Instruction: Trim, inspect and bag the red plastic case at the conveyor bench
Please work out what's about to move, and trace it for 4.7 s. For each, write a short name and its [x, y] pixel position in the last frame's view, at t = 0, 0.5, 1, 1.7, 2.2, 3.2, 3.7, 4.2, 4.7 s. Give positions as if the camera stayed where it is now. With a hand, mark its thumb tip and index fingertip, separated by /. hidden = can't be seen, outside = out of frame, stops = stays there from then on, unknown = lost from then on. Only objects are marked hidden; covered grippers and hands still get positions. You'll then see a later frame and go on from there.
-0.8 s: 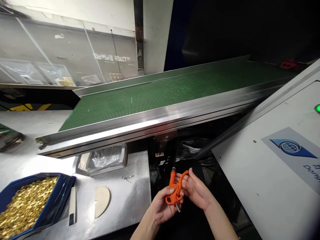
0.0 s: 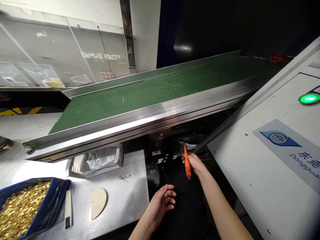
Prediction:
orange air blow gun: [187, 163] [165, 173] [170, 171] [156, 191] [155, 196] [173, 182] [173, 174] [167, 183] [164, 180]
left hand: [167, 185]/[173, 188] [167, 180]/[164, 172] [174, 183]/[176, 177] [163, 186]/[157, 174] [146, 182]/[149, 182] [171, 175]/[168, 174] [172, 168]/[169, 169] [164, 175]/[170, 180] [171, 183]/[167, 176]
right hand: [181, 152]/[181, 156] [163, 163]/[162, 166] [167, 164]/[165, 167] [164, 166]/[160, 165] [165, 166]/[163, 165] [172, 154]/[167, 154] [174, 155]/[171, 159] [162, 163]/[163, 165] [165, 156]/[162, 159]

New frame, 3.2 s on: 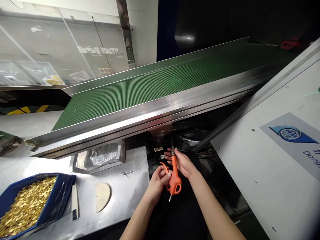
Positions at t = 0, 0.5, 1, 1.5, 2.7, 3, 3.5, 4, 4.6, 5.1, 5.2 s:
orange air blow gun: [174, 179] [175, 170] [168, 179] [165, 177] [168, 182] [167, 184] [168, 177] [170, 188] [170, 182] [169, 185] [169, 182]
left hand: [173, 172]/[169, 170] [173, 164]/[171, 165] [165, 171]/[172, 177] [173, 179]/[168, 172] unknown
right hand: [173, 150]/[168, 150] [175, 152]/[172, 156] [164, 159]/[165, 161] [166, 153]/[164, 156] [168, 155]/[167, 157] [168, 154]/[168, 156] [166, 160]/[165, 169] unknown

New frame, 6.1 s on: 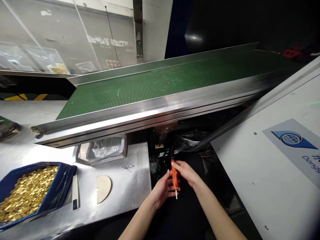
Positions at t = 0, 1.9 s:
left hand: [168, 169]/[177, 177] [161, 167]/[161, 167]

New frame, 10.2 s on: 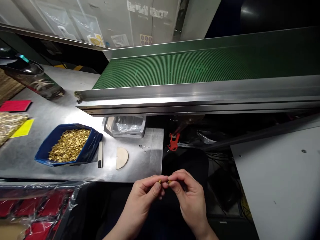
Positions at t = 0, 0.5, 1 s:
small brass insert: [159, 181] [170, 188] [168, 188]
small brass insert: [169, 181] [176, 184] hidden
left hand: [164, 182]/[168, 178] [175, 189]/[178, 189] [172, 188]/[173, 205]
right hand: [169, 182]/[167, 184] [176, 184]/[174, 185] [171, 188]/[169, 187]

